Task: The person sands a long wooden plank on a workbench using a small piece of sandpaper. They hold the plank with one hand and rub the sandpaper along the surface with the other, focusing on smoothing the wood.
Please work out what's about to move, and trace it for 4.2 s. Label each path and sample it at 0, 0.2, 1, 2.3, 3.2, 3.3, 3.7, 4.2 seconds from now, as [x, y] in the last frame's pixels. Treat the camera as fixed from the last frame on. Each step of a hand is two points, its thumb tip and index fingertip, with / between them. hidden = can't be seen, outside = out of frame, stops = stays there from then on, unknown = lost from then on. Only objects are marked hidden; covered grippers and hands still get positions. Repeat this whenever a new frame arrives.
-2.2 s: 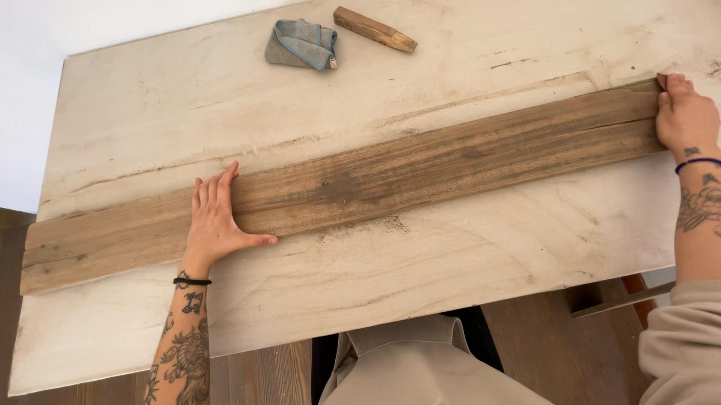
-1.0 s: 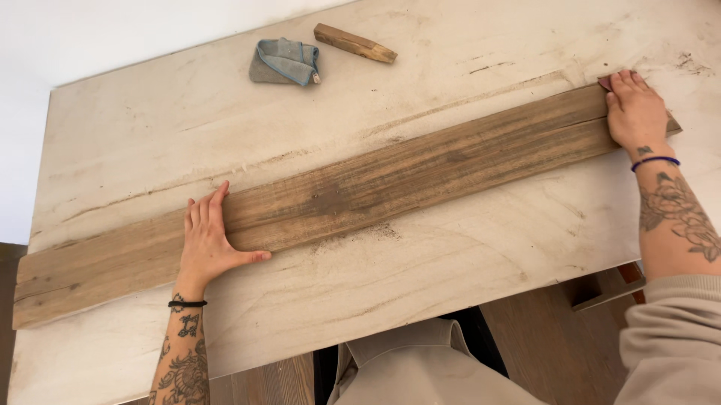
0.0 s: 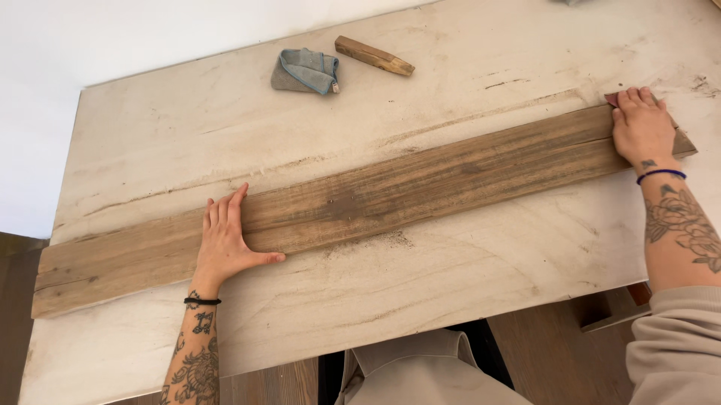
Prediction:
small maroon sandpaper: [621, 100] [596, 118] [618, 113] [635, 108] [610, 108] [580, 109] [640, 116] [640, 126]
right hand: [617, 107]/[621, 90] [597, 128]/[596, 110] [617, 121]/[619, 101] [629, 116]/[634, 111] [608, 114]/[609, 98] [580, 115]/[576, 99] [644, 123]/[642, 104] [643, 140]/[637, 116]

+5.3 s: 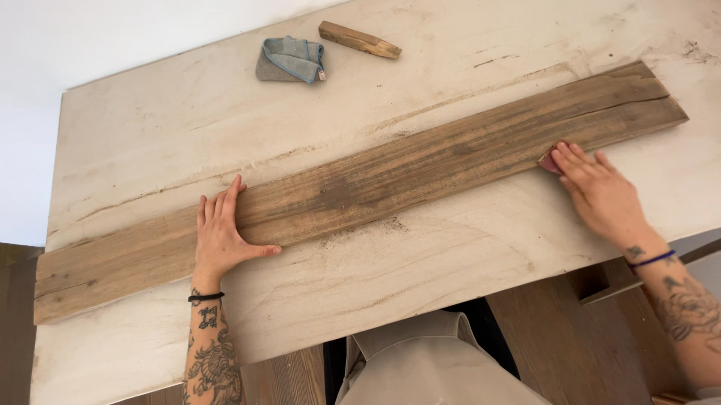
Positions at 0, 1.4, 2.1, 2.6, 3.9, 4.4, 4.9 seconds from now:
small maroon sandpaper: [555, 162] [522, 167] [498, 179] [484, 183] [542, 157] [549, 148] [552, 125]
left hand: [283, 252]/[237, 176] [285, 250]/[242, 177] [288, 247]/[248, 174] [293, 259]/[262, 174] [295, 250]/[254, 170] stops
right hand: [561, 181]/[552, 153] [538, 178]/[513, 165] [518, 192]/[493, 167] [494, 196]/[480, 175] [536, 158]/[538, 150] [546, 158]/[548, 141] [551, 138]/[554, 117]

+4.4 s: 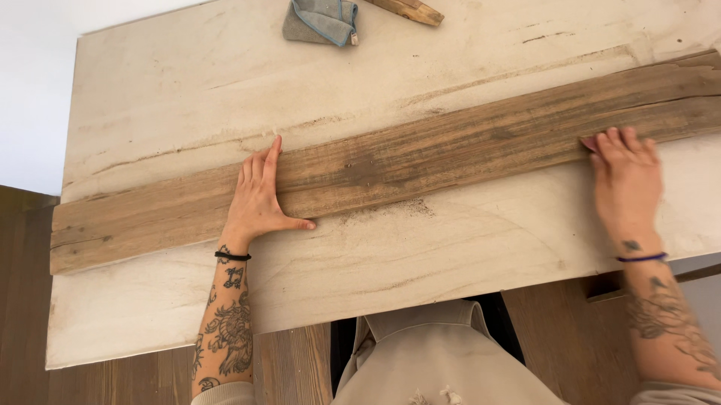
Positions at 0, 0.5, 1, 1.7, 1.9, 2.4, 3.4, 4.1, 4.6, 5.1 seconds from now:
small maroon sandpaper: [596, 143] [601, 117] [574, 113] [625, 104] [599, 86] [509, 108] [477, 143] [440, 127] [485, 119] [514, 136]
left hand: [318, 228]/[277, 139] [316, 235]/[279, 140] [315, 232]/[277, 138] [317, 227]/[280, 141] [316, 226]/[282, 139] [315, 231]/[280, 139] [314, 229]/[280, 138] [313, 230]/[280, 139] [317, 226]/[281, 141] [316, 226]/[287, 161]
right hand: [591, 153]/[597, 135] [598, 132]/[605, 109] [571, 127]/[570, 107] [628, 116]/[620, 98] [591, 105]/[601, 77] [504, 128]/[501, 98] [482, 165]/[473, 136] [437, 142]/[430, 119] [485, 136]/[479, 110] [517, 156]/[511, 127]

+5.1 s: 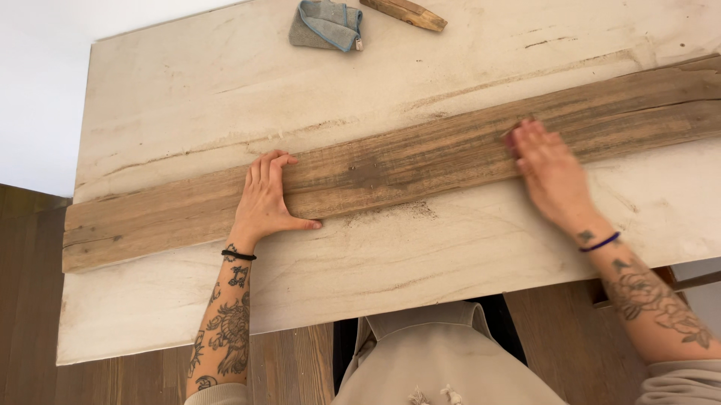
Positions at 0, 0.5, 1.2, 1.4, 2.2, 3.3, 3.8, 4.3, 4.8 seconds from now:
long wooden plank: [388, 168] [387, 169] [384, 170] [386, 169] [404, 164] [473, 147] [494, 140] stops
small maroon sandpaper: [518, 138] [571, 134] [461, 171] [466, 174] [474, 160] [411, 147] [389, 179] [432, 154] [430, 159]
left hand: [321, 226]/[294, 163] [320, 227]/[293, 163] [322, 233]/[291, 150] [322, 234]/[290, 152] [338, 220]/[320, 158] [400, 161]/[401, 144] [372, 192]/[389, 177] [418, 151]/[426, 122] [453, 187]/[455, 153]
right hand: [521, 158]/[515, 130] [568, 151]/[570, 122] [470, 196]/[457, 166] [475, 202]/[462, 170] [485, 177]/[473, 153] [493, 135]/[464, 127] [517, 118]/[516, 96] stops

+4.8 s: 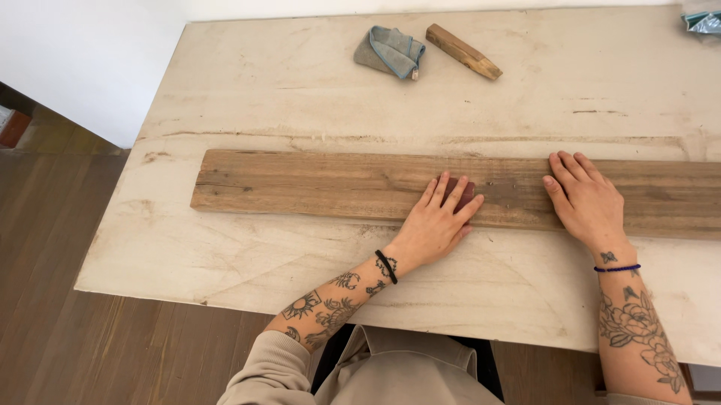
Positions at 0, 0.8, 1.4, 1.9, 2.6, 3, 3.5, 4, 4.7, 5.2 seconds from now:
small maroon sandpaper: [456, 196] [415, 211] [437, 200] [289, 196] [421, 213] [312, 182] [320, 189] [340, 176] [480, 195] [475, 208]
left hand: [473, 228]/[482, 196] [432, 238]/[433, 190] [437, 208]/[447, 205] [288, 216]/[296, 182] [423, 225]/[440, 210] [323, 191]/[316, 169] [329, 190]/[325, 169] [338, 180]/[344, 159] [472, 206]/[488, 178] [470, 223]/[483, 195]
right hand: [549, 177]/[552, 155] [543, 187]/[559, 155] [547, 183]/[557, 156] [547, 183]/[555, 154] [522, 238]/[549, 157] [524, 238]/[548, 157] [525, 238]/[548, 157] [536, 241]/[548, 157] [531, 241]/[547, 154] [530, 240]/[546, 155]

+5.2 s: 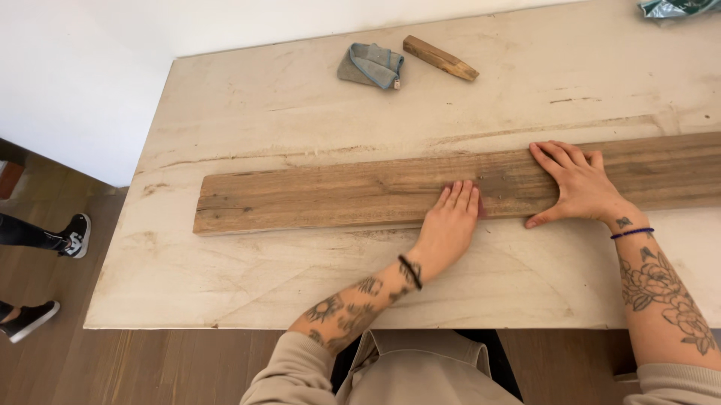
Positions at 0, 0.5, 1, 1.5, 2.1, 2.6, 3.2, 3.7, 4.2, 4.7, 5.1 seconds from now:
small maroon sandpaper: [470, 202] [482, 202] [464, 182] [480, 188] [493, 197] [492, 207] [499, 209] [537, 178] [528, 192] [499, 193] [487, 193]
left hand: [466, 217]/[475, 189] [475, 215]/[493, 194] [457, 178]/[466, 164] [442, 171]/[482, 175] [494, 214]/[480, 191] [496, 234]/[483, 192] [482, 220]/[479, 193] [480, 207]/[470, 170] [456, 230]/[448, 158] stops
right hand: [526, 227]/[530, 144] [526, 228]/[530, 145] [523, 227]/[529, 146] [491, 191]/[498, 164] [532, 193]/[490, 181] [495, 212]/[488, 189] [495, 213]/[499, 199] [527, 183]/[524, 181] [541, 194]/[525, 187] [510, 192]/[496, 189] [496, 194]/[482, 188]

